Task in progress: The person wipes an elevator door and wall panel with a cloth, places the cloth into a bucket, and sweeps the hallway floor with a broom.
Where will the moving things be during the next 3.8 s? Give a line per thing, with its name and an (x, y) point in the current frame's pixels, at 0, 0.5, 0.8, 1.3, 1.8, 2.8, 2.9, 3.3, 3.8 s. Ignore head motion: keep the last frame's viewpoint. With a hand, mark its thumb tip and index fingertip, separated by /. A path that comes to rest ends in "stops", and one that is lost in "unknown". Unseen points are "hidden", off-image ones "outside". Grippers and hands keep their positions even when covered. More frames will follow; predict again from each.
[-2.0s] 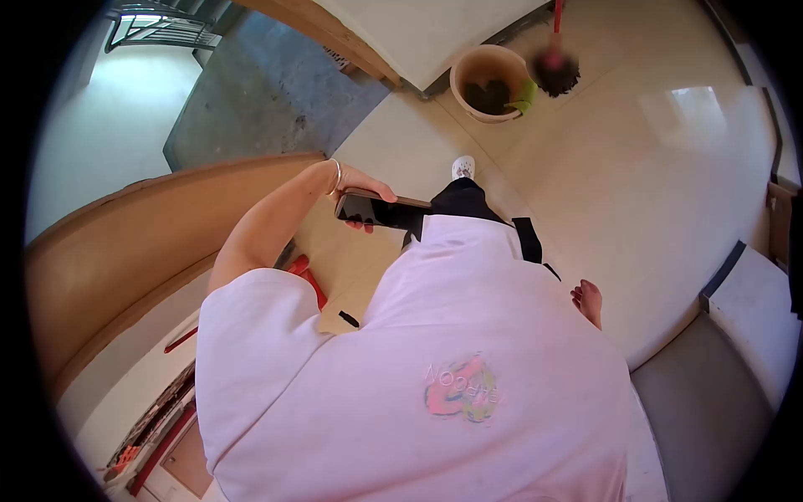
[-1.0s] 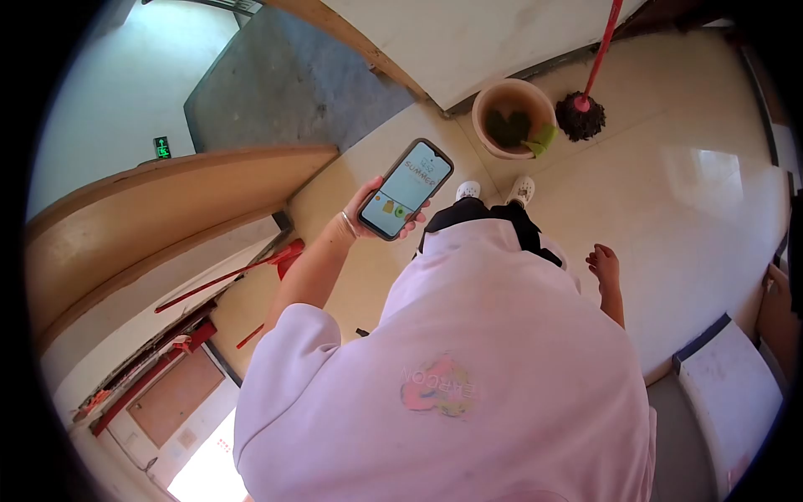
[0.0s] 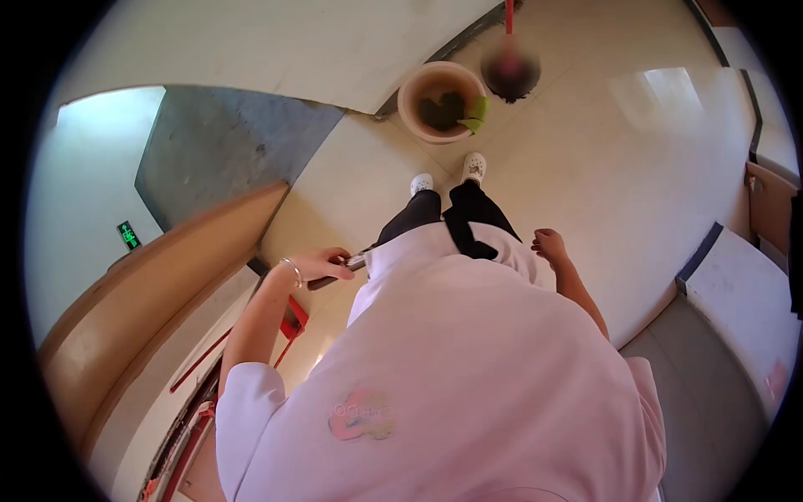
light green cloth: (476, 115) (476, 115) (475, 112) (493, 131) (535, 307) (492, 453) (496, 454) (472, 488) (417, 471)
left hand: (351, 277)/(350, 265) (366, 323)/(369, 326) (375, 343)/(375, 349) (346, 300)/(348, 301) (463, 261)/(474, 254) (475, 470)/(476, 470) (477, 473)/(477, 472) (473, 491)/(469, 495) (471, 481)/(472, 479)
right hand: (536, 232)/(534, 232) (506, 157)/(507, 159) (489, 105)/(488, 100) (507, 150)/(509, 147) (504, 321)/(507, 323) (485, 455)/(489, 452) (486, 460)/(491, 457) (471, 494)/(472, 492) (422, 478)/(421, 479)

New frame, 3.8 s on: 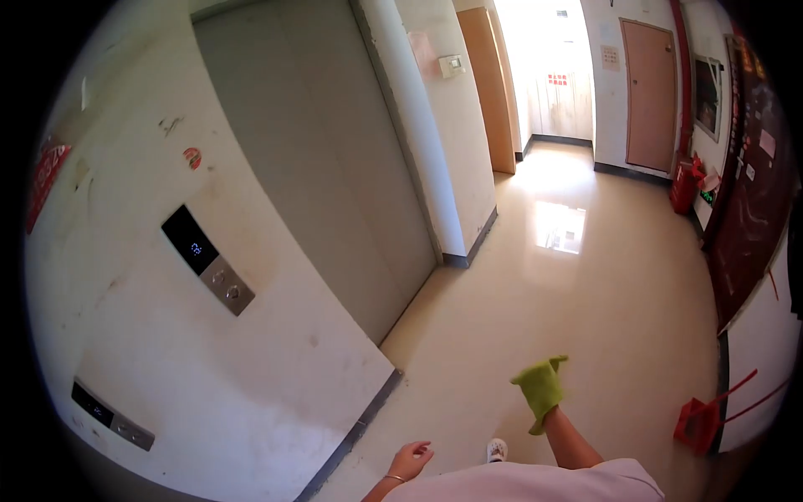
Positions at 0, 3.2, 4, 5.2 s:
light green cloth: (541, 388) (368, 69) (292, 163) (351, 192)
left hand: (432, 453)/(428, 444) (274, 271)/(261, 277) (270, 253)/(257, 253) (268, 262)/(256, 264)
right hand: (531, 383)/(532, 382) (359, 69)/(366, 66) (301, 161)/(294, 158) (346, 188)/(348, 180)

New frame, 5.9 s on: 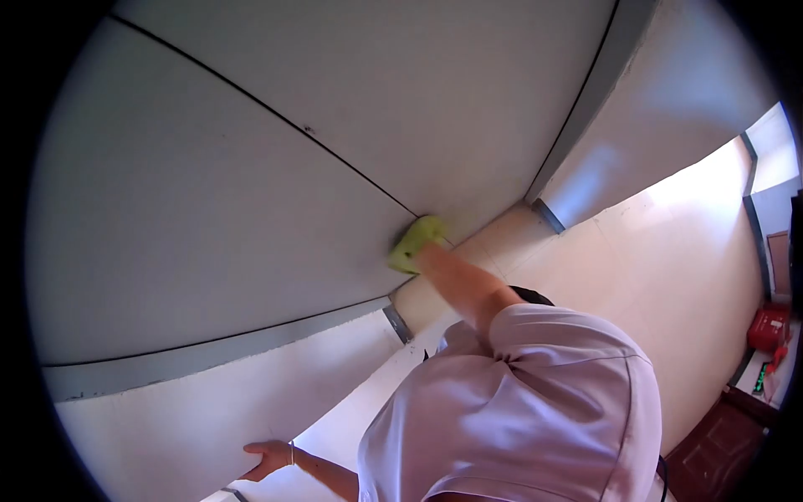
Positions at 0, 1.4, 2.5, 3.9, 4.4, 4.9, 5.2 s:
light green cloth: (417, 241) (95, 338) (322, 281) (488, 179) (354, 166) hidden hidden
left hand: (240, 446)/(230, 465) (265, 453)/(259, 478) (243, 449)/(235, 475) (241, 445)/(233, 469) unknown
right hand: (427, 205)/(428, 198) (131, 360)/(112, 372) (326, 304)/(312, 305) (499, 131)/(501, 124) unknown

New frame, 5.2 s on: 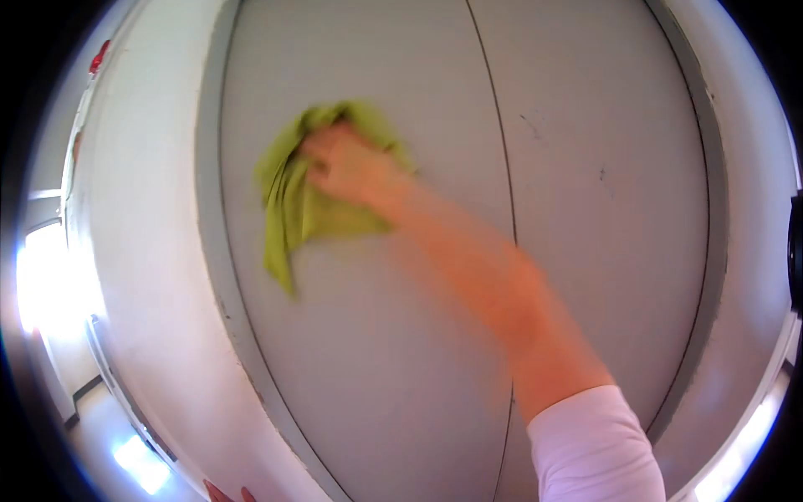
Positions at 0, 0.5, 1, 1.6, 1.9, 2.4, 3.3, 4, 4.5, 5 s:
light green cloth: (329, 178) hidden hidden (333, 468) (164, 452) (99, 348) (164, 402) (126, 417) (91, 352) (87, 325)

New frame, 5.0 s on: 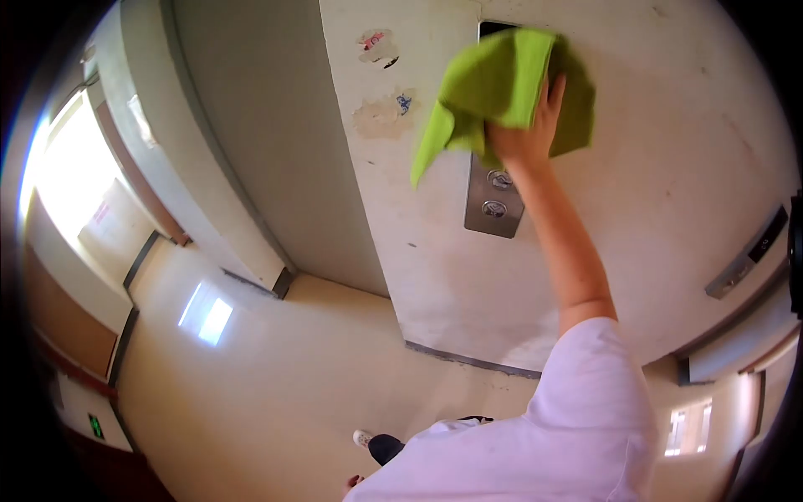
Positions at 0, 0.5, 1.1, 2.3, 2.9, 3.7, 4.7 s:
light green cloth: (504, 95) (535, 78) (317, 137) hidden (228, 0) outside (239, 163)
left hand: (364, 474)/(358, 473) (289, 419)/(287, 416) (274, 383)/(274, 382) (163, 186)/(151, 179) (160, 138)/(151, 134) (158, 140)/(149, 137) (164, 135)/(154, 134)
right hand: (499, 91)/(507, 60) (507, 72)/(530, 59) (299, 144)/(314, 115) (397, 65)/(407, 61) (224, 10)/(228, 5) outside (232, 165)/(232, 162)

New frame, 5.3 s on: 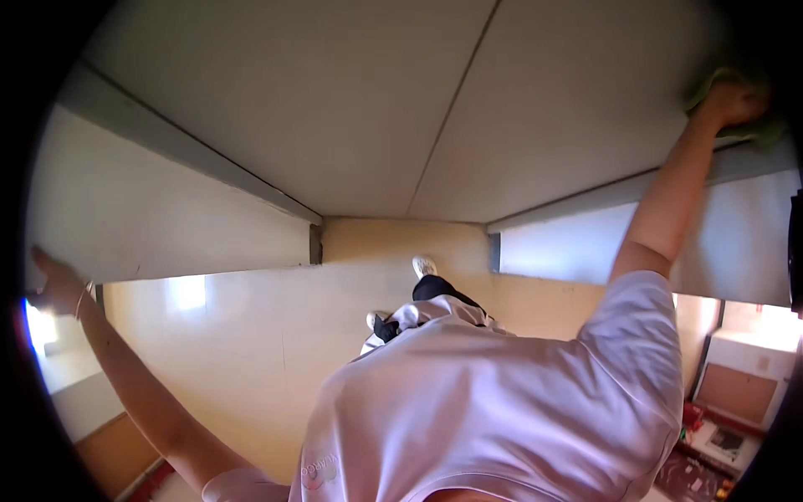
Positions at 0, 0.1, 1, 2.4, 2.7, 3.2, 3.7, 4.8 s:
light green cloth: (734, 103) (718, 143) (605, 179) (240, 148) (362, 199) (400, 191) hidden hidden
right hand: (735, 84)/(743, 83) (682, 134)/(702, 132) (610, 155)/(630, 157) (249, 154)/(231, 149) (350, 204)/(343, 199) (398, 182)/(385, 151) unknown

